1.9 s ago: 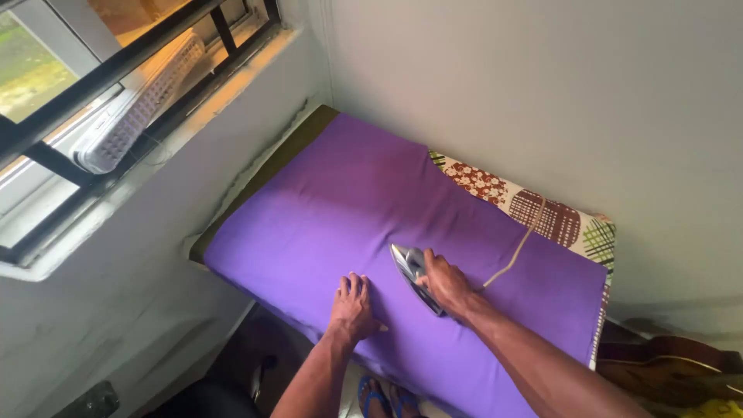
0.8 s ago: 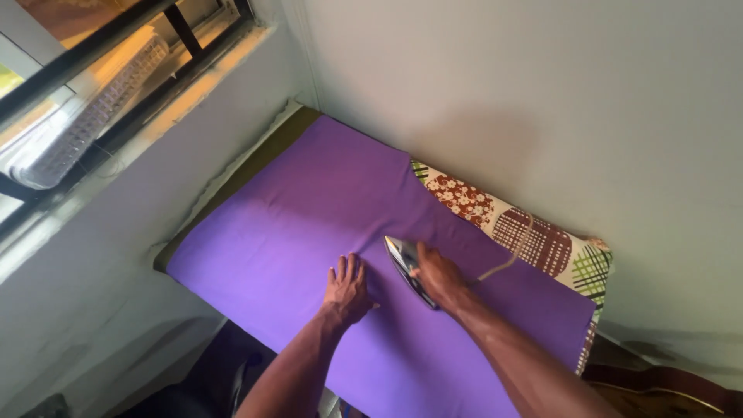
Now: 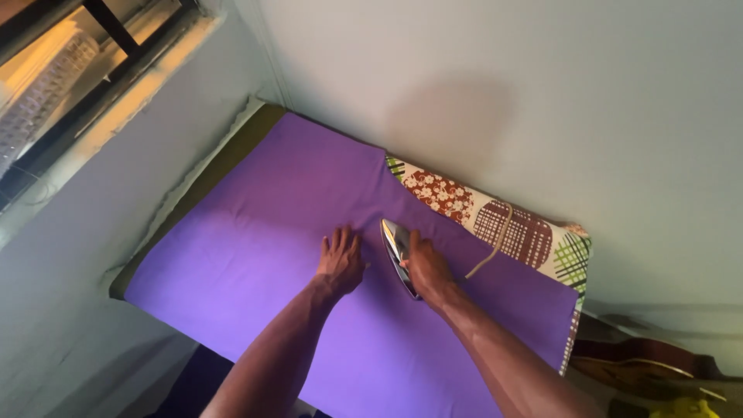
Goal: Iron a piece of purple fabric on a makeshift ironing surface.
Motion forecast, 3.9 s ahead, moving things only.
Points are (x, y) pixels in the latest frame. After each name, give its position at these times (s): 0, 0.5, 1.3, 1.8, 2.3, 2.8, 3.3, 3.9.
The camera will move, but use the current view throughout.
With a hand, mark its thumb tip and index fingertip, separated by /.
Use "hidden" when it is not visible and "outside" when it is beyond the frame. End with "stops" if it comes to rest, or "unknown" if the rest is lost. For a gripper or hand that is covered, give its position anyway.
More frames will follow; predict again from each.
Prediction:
silver electric clothes iron: (402, 257) (403, 247) (403, 214) (403, 220) (403, 213) (397, 222) (403, 235) (419, 223)
left hand: (367, 265)/(357, 232) (368, 234)/(373, 211) (375, 217)/(382, 194) (371, 217)/(381, 196) (367, 218)/(380, 198) (367, 215)/(378, 195) (367, 218)/(377, 197) (401, 289)/(395, 249)
right hand: (407, 254)/(415, 243) (410, 245)/(415, 236) (409, 214)/(421, 204) (405, 223)/(417, 205) (407, 210)/(417, 204) (402, 221)/(411, 211) (409, 230)/(415, 225) (425, 219)/(433, 210)

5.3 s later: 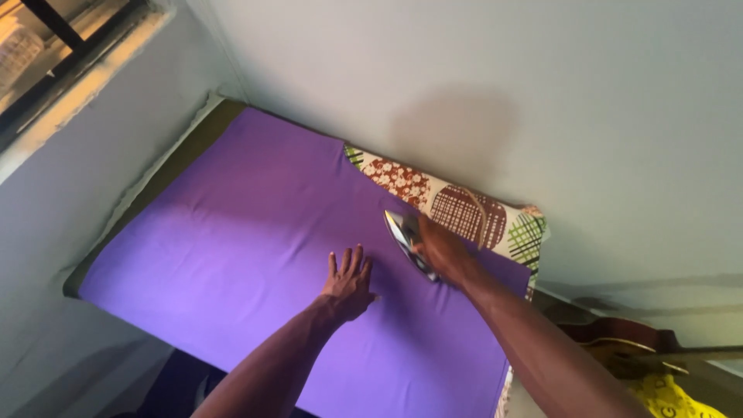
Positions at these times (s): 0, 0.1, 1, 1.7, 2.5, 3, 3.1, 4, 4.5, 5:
silver electric clothes iron: (411, 244) (425, 257) (411, 245) (393, 248) (368, 229) (353, 239) (351, 233) (342, 206) (347, 199) (349, 211)
left hand: (377, 299)/(368, 256) (378, 302)/(369, 257) (364, 311)/(355, 266) (341, 305)/(330, 262) (312, 298)/(297, 258) (300, 251)/(286, 218) (298, 249)/(284, 213) (295, 255)/(299, 199) stops
right hand: (417, 239)/(421, 228) (430, 256)/(437, 238) (410, 243)/(421, 227) (396, 247)/(404, 228) (368, 220)/(379, 205) (357, 239)/(366, 221) (354, 230)/(366, 215) (343, 203)/(359, 190) (348, 198)/(367, 184) (353, 207)/(366, 196)

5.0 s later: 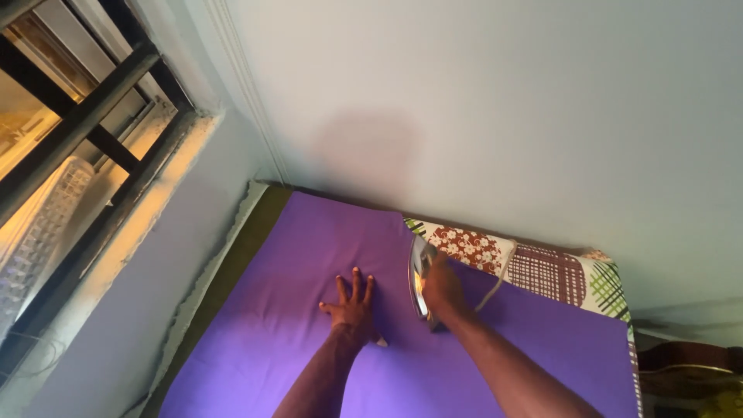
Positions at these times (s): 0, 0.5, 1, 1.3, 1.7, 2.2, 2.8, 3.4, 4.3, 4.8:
silver electric clothes iron: (424, 280) (426, 270) (430, 266) (454, 297) (444, 280) (459, 306) (475, 323) (512, 320) (502, 297) (549, 320)
left hand: (385, 346)/(370, 276) (385, 347)/(372, 274) (383, 343)/(373, 274) (387, 341)/(371, 280) (431, 386)/(398, 325) (444, 411)/(404, 339) (437, 401)/(407, 338) (442, 405)/(410, 340) outside/(509, 373) outside/(552, 379)
right hand: (427, 276)/(438, 262) (436, 266)/(442, 252) (438, 262)/(443, 241) (459, 291)/(464, 266) (446, 277)/(453, 251) (461, 305)/(462, 281) (481, 320)/(480, 299) (522, 308)/(514, 299) (507, 286)/(499, 271) (555, 315)/(544, 298)

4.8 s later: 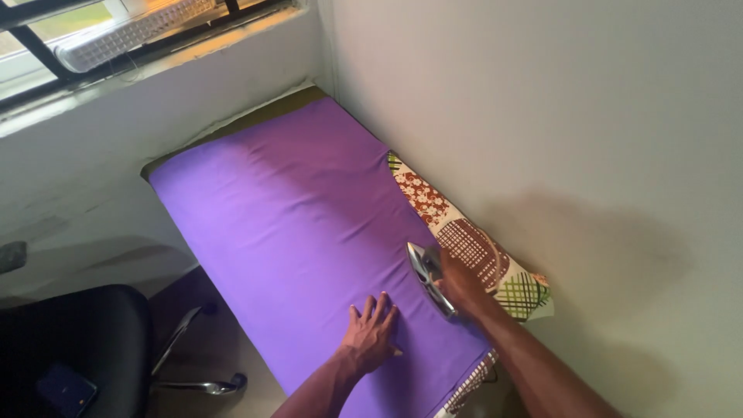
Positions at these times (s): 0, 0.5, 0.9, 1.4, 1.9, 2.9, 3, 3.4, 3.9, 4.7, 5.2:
silver electric clothes iron: (431, 279) (428, 300) (451, 337) (474, 301) (414, 255) (409, 279) (419, 276) (435, 262) (427, 295) (499, 340) (440, 325)
left hand: (398, 355)/(394, 306) (396, 352)/(392, 307) (387, 360)/(382, 319) (436, 371)/(417, 335) (395, 353)/(372, 323) (392, 356)/(345, 301) (392, 356)/(345, 301) (421, 353)/(387, 299) (378, 318)/(367, 293) (414, 332)/(398, 301) (435, 379)/(392, 326)
right hand: (437, 277)/(439, 261) (443, 294)/(441, 279) (464, 323)/(454, 321) (474, 298)/(476, 276) (412, 259)/(427, 238) (405, 268)/(413, 257) (420, 272)/(423, 258) (429, 252)/(441, 243) (422, 287)/(429, 274) (503, 330)/(494, 326) (438, 316)/(449, 307)

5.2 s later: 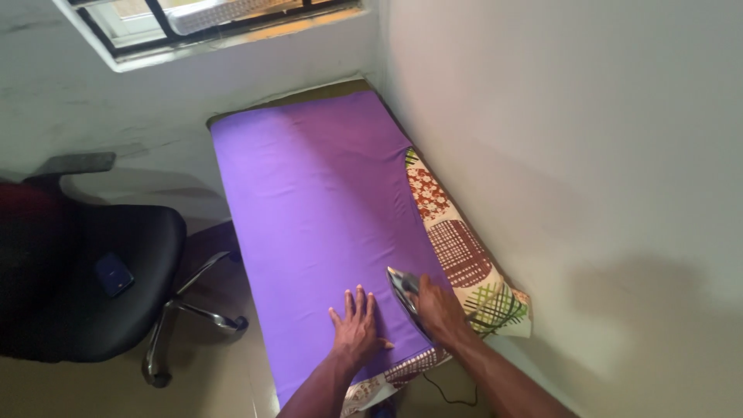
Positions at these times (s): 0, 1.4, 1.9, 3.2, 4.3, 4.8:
silver electric clothes iron: (410, 301) (387, 288) (402, 312) (387, 266) (432, 320) (466, 318)
left hand: (393, 347)/(368, 292) (369, 360)/(343, 305) (375, 364)/(349, 307) (367, 325)/(343, 271) (387, 347)/(363, 289) (380, 353)/(361, 294)
right hand: (409, 292)/(423, 288) (383, 280)/(399, 278) (413, 301)/(417, 296) (387, 254)/(402, 254) (434, 311)/(447, 306) (465, 307)/(479, 307)

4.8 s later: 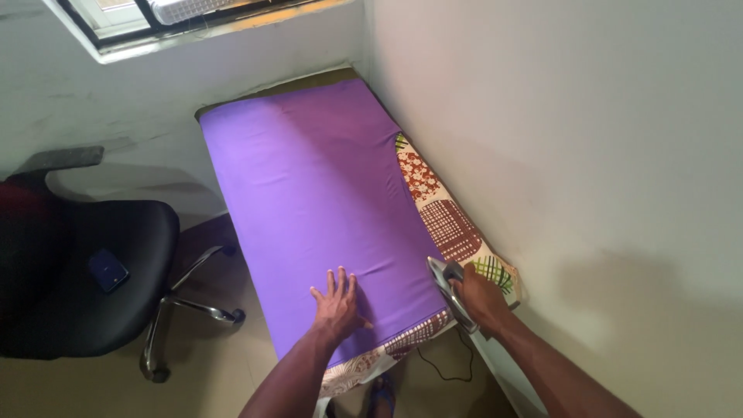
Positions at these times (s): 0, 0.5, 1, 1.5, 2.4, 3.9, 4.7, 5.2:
silver electric clothes iron: (452, 293) (376, 269) (368, 269) (383, 288) (344, 242) (362, 283) (367, 267) (334, 229)
left hand: (370, 328)/(351, 273) (355, 335)/(332, 279) (349, 336)/(320, 275) (349, 337)/(325, 271) (305, 278)/(291, 235) (315, 301)/(309, 245) (313, 317)/(310, 257) (310, 242)/(303, 200)
right hand: (451, 282)/(464, 282) (374, 255)/(392, 250) (368, 256)/(381, 250) (390, 262)/(387, 279) (340, 227)/(358, 225) (364, 279)/(382, 277) (366, 276)/(384, 263) (332, 215)/(354, 220)

